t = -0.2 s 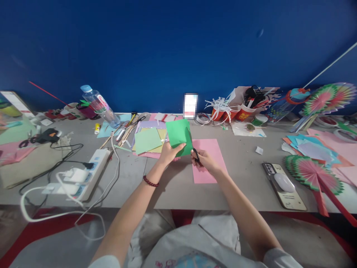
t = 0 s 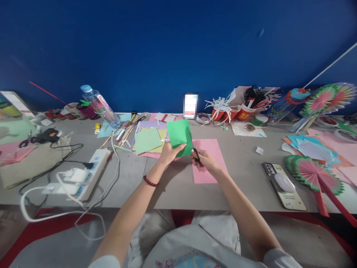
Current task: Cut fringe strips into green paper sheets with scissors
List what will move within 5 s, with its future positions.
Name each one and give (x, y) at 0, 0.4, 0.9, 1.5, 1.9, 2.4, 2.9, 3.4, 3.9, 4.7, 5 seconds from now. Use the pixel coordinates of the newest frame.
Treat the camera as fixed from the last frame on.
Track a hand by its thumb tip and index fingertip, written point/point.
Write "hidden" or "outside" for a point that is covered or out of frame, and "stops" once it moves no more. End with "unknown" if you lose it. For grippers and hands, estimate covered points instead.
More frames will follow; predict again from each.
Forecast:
dark green paper sheet: (180, 136) (182, 138) (184, 139) (183, 139) (183, 139) (183, 140) (184, 140) (185, 140) (185, 141) (150, 125) (153, 127)
black-handled scissors: (195, 151) (196, 151) (197, 151) (197, 150) (197, 151) (197, 151) (197, 149) (198, 149) (198, 148) (201, 144) (202, 144)
left hand: (186, 145)/(184, 142) (188, 146)/(185, 145) (190, 148)/(186, 148) (190, 148)/(187, 150) (190, 148)/(187, 149) (190, 148)/(186, 148) (190, 149)/(187, 150) (190, 149)/(187, 150) (191, 150)/(188, 150) (154, 132)/(145, 127) (151, 129)/(143, 125)
right hand: (189, 151)/(194, 159) (191, 149)/(193, 157) (192, 147)/(194, 156) (192, 147)/(194, 156) (192, 147)/(195, 156) (192, 147)/(194, 156) (193, 146)/(195, 155) (193, 147)/(195, 156) (194, 146)/(197, 155) (198, 143)/(198, 151) (199, 142)/(198, 151)

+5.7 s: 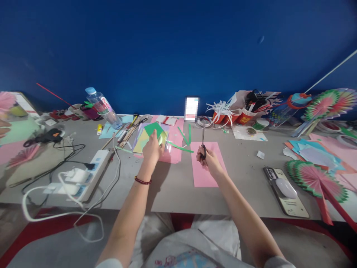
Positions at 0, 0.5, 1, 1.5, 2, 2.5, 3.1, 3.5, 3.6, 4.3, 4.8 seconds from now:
light green paper sheet: (146, 138) (167, 145) (182, 158) (190, 146) (190, 142) (185, 141) (183, 139) (177, 134) (177, 134) (180, 135) (185, 145)
black-handled scissors: (203, 147) (201, 147) (205, 146) (213, 145) (214, 144) (206, 147) stops
left hand: (161, 144)/(156, 131) (156, 130)/(151, 123) (177, 141)/(177, 139) (180, 146)/(181, 146) (179, 143)/(178, 145) (176, 139)/(176, 137) (181, 143)/(180, 144) (176, 139)/(176, 138) (175, 138)/(175, 137) (178, 141)/(178, 139) (170, 137)/(174, 133)
right hand: (199, 146)/(199, 154) (195, 149)/(196, 154) (196, 151)/(197, 151) (201, 147)/(203, 146) (202, 146)/(206, 149) (196, 150)/(199, 153) (196, 149)/(198, 153) (196, 150)/(199, 151) (196, 150)/(198, 151) (193, 152)/(195, 153) (196, 151)/(199, 152)

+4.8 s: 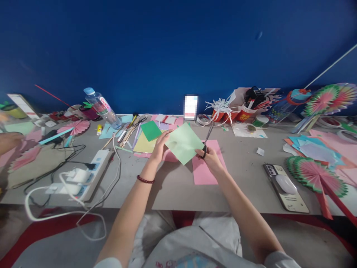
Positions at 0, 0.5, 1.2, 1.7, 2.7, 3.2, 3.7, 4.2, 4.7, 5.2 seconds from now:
light green paper sheet: (185, 143) (184, 148) (186, 142) (186, 147) (186, 144) (171, 126) (167, 125) (167, 125) (173, 128) (173, 128)
black-handled scissors: (205, 144) (203, 145) (211, 143) (210, 143) (210, 143) (195, 148) (192, 151) stops
left hand: (170, 136)/(173, 132) (174, 142)/(173, 139) (179, 143)/(180, 138) (175, 142)/(176, 134) unknown
right hand: (195, 149)/(198, 150) (194, 150)/(195, 149) (200, 146)/(202, 146) (200, 146)/(202, 143) (200, 145)/(201, 146) (189, 153)/(189, 156) (187, 157)/(188, 159) (186, 158)/(187, 159) (187, 155)/(188, 158) (189, 153)/(189, 157)

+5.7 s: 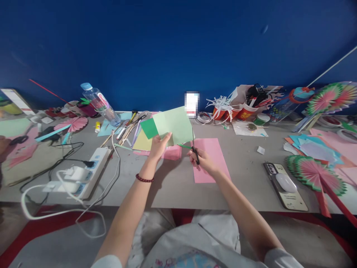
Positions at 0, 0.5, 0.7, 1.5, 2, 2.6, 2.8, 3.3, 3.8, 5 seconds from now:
light green paper sheet: (173, 126) (173, 126) (173, 126) (173, 125) (172, 125) (172, 125) (172, 125) (172, 125) (173, 126) (180, 131)
left hand: (171, 133)/(172, 132) (171, 133)/(172, 133) (171, 133)/(172, 133) (171, 132)/(171, 132) (171, 132)/(171, 132) (171, 132)/(171, 131) (170, 132)/(171, 132) (171, 133)/(171, 133) (172, 133)/(172, 133) (177, 137)/(179, 136)

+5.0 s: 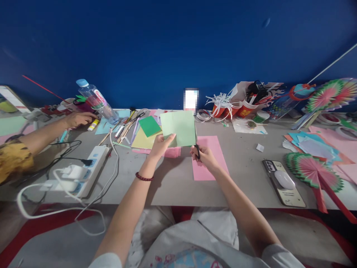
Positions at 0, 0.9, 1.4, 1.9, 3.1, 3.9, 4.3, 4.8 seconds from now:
light green paper sheet: (178, 129) (179, 130) (180, 130) (182, 132) (183, 134) (185, 136) (184, 136) (164, 122)
left hand: (176, 134)/(178, 134) (176, 135)/(178, 136) (177, 137)/(178, 138) (178, 139)/(173, 145) (179, 140)/(171, 146) (180, 143)/(174, 146) (178, 141)/(176, 141) (162, 130)/(162, 129)
right hand: (191, 146)/(192, 153) (191, 145)/(192, 154) (192, 144)/(193, 153) (193, 144)/(193, 153) (194, 144)/(195, 152) (193, 143)/(197, 151) (195, 142)/(197, 152) (197, 141)/(196, 151)

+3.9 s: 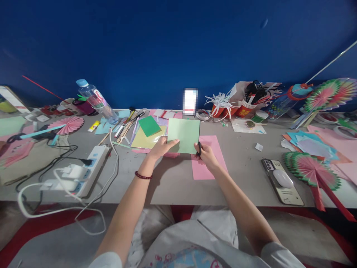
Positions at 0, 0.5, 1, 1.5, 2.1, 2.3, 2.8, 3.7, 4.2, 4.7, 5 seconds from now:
light green paper sheet: (184, 136) (184, 136) (163, 122) (159, 126) (149, 123) (146, 124) (152, 128) (168, 128) (170, 123) (171, 123) (175, 125)
black-handled scissors: (199, 143) (199, 142) (201, 140) (201, 142) (183, 137) (178, 136) (212, 95) (223, 92) (203, 139) (194, 148) (194, 148)
thin light green paper strip: hidden hidden (192, 128) (192, 128) (180, 139) (176, 139) hidden hidden hidden hidden hidden
left hand: (179, 142)/(174, 146) (178, 140)/(175, 141) (162, 130)/(161, 128) (159, 131)/(145, 121) (150, 131)/(144, 126) (151, 132)/(148, 128) (156, 132)/(154, 127) (162, 132)/(162, 130) (164, 129)/(164, 128) (166, 129)/(166, 129) (169, 131)/(170, 130)
right hand: (193, 142)/(196, 151) (195, 141)/(196, 151) (196, 140)/(195, 150) (195, 145)/(197, 150) (187, 139)/(182, 137) (183, 139)/(178, 138) (209, 105)/(209, 103) (224, 97)/(225, 93) (196, 139)/(199, 144) (188, 151)/(190, 154) (189, 150)/(190, 155)

